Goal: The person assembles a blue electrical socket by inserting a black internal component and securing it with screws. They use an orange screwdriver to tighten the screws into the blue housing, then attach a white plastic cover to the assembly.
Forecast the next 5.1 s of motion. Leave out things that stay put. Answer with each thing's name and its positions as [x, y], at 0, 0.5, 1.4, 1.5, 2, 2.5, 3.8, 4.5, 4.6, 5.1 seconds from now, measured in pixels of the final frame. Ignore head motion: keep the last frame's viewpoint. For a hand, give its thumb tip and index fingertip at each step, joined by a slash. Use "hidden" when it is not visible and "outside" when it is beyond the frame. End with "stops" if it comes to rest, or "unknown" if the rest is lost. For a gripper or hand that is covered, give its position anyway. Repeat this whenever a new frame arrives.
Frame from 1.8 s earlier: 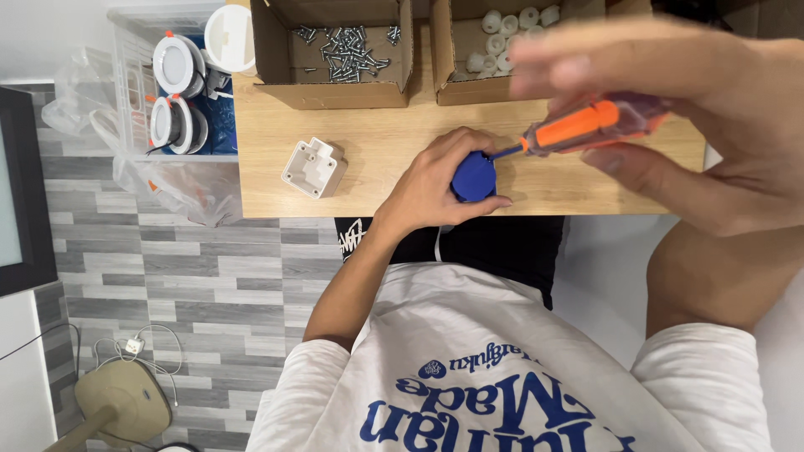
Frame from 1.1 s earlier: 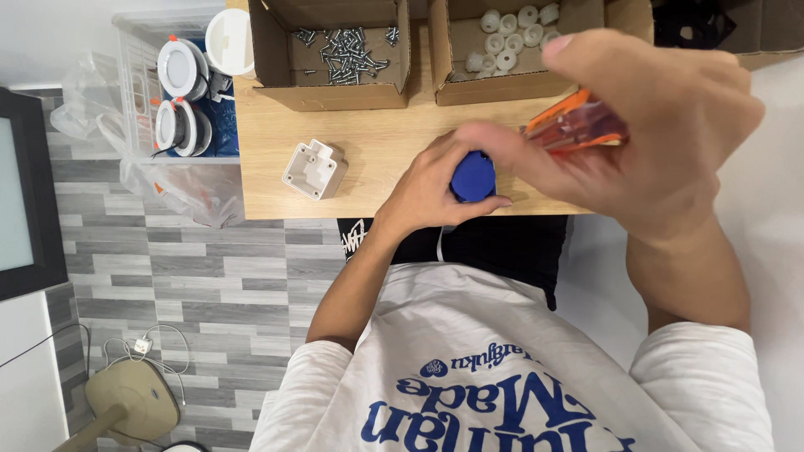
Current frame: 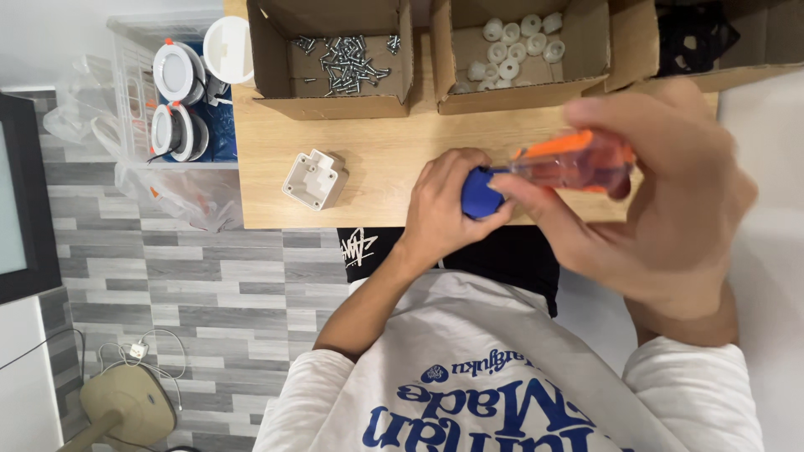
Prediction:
orange-handled screwdriver: [555, 163] [641, 117] [441, 36] [455, 38] [575, 186] [569, 277] [532, 268] [592, 287] [641, 283] [658, 235]
small silver screw: hidden hidden hidden [335, 32] [365, 139] [412, 217] [408, 219] [403, 236] [434, 228] [515, 250]
left hand: [511, 199]/[486, 164] [517, 202]/[470, 155] [510, 201]/[478, 149] [512, 205]/[477, 148] [406, 181]/[386, 147] [412, 195]/[412, 184] [399, 218]/[409, 205] [411, 238]/[420, 229] [422, 254]/[435, 222] [451, 228]/[506, 178]
right hand: [496, 177]/[573, 113] [728, 157]/[723, 116] [453, 51]/[495, 40] [471, 50]/[526, 34] [618, 208]/[744, 228] [599, 296]/[689, 319] [553, 286]/[599, 301] [633, 314]/[707, 322] [705, 319]/[786, 305] [703, 229]/[755, 183]

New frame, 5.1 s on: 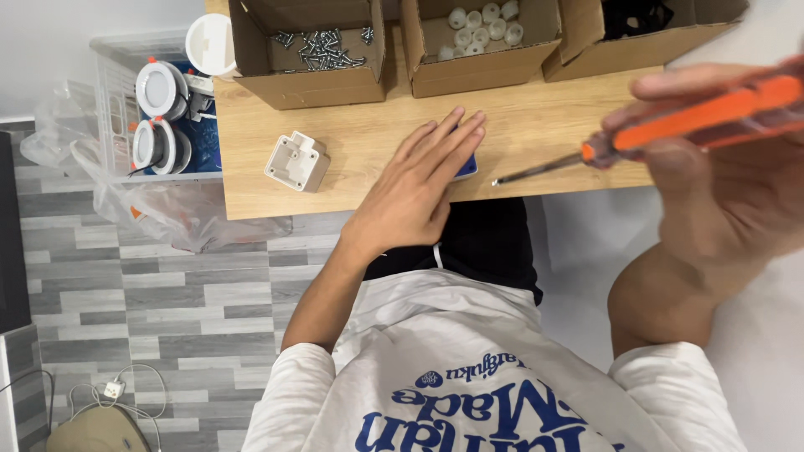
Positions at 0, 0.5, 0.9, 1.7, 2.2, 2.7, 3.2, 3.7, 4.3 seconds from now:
orange-handled screwdriver: [622, 143] [605, 87] [572, 79] [562, 68] [560, 84] [564, 79] [555, 86] [563, 101] [542, 76]
small silver screw: [495, 182] [499, 158] [501, 151] [493, 148] [497, 146] [497, 147] [490, 150] stops
left hand: [435, 196]/[483, 133] [483, 200]/[475, 135] [491, 208]/[482, 142] [495, 203]/[485, 147] stops
right hand: [660, 125]/[697, 75] [615, 64]/outside [569, 63]/outside [515, 41]/[610, 24] [572, 93]/[553, 22] [518, 100]/[572, 19] [499, 94]/[568, 7] [564, 117]/[604, 20] [541, 68]/[571, 52]

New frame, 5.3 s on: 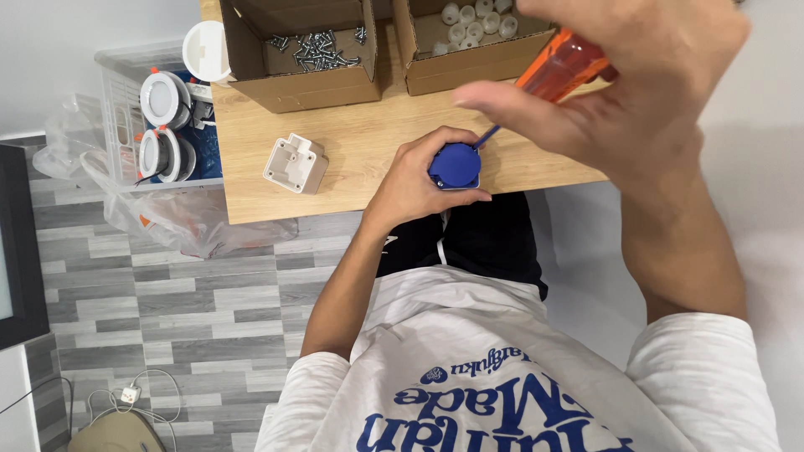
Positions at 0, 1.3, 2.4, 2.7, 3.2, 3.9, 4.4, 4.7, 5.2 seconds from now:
orange-handled screwdriver: [538, 85] [506, 73] [508, 76] [509, 76] [514, 86] [527, 80] [513, 86] [522, 96] [521, 80]
right hand: [446, 98]/[532, 10] [501, 75]/[510, 49] [492, 91]/[481, 10] [517, 106]/[498, 2] [437, 97]/[507, 7] [481, 97]/[555, 37] [457, 108]/[493, 7] [537, 103]/[498, 36] [474, 116]/[551, 14]

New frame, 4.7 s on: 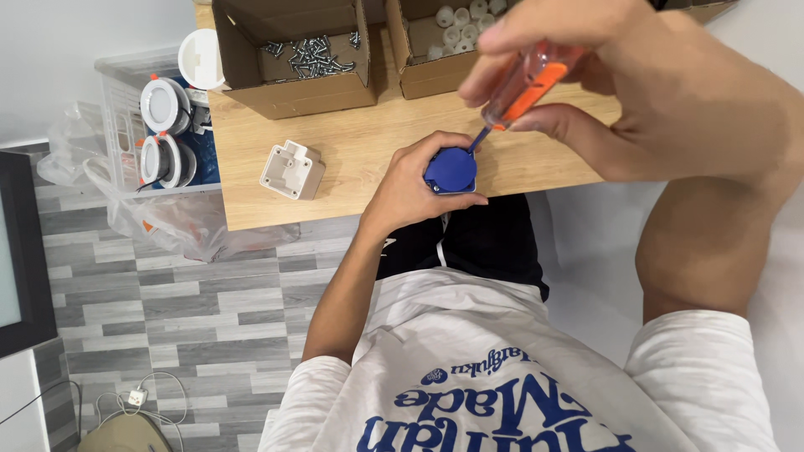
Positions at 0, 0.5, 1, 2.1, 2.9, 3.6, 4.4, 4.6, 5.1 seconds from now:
orange-handled screwdriver: [511, 100] [510, 83] [531, 102] [385, 1] [371, 16] [523, 56] [595, 148] [588, 141] [598, 118]
blue socket with white base: [451, 169] [449, 171] [453, 175] [453, 161] [449, 148] [445, 155] stops
small silver screw: [470, 151] [470, 154] [455, 154] [441, 182] [433, 166] hidden hidden hidden hidden
small silver screw: hidden hidden hidden hidden hidden [337, 62] [382, 140] [377, 141] [377, 122]
left hand: [486, 203]/[472, 149] [486, 202]/[470, 150] [489, 193]/[467, 147] [488, 176]/[454, 133] [480, 170]/[445, 123] [391, 142]/[362, 111] [392, 119]/[388, 112] [389, 122]/[385, 115] [388, 112]/[385, 105]
right hand: [527, 106]/[484, 40] [464, 120]/[538, 17] [488, 105]/[560, 17] [393, 15]/outside [384, 27]/outside [554, 54]/[669, 29] [623, 146]/[782, 128] [615, 142]/[770, 116] [631, 121]/[789, 86]

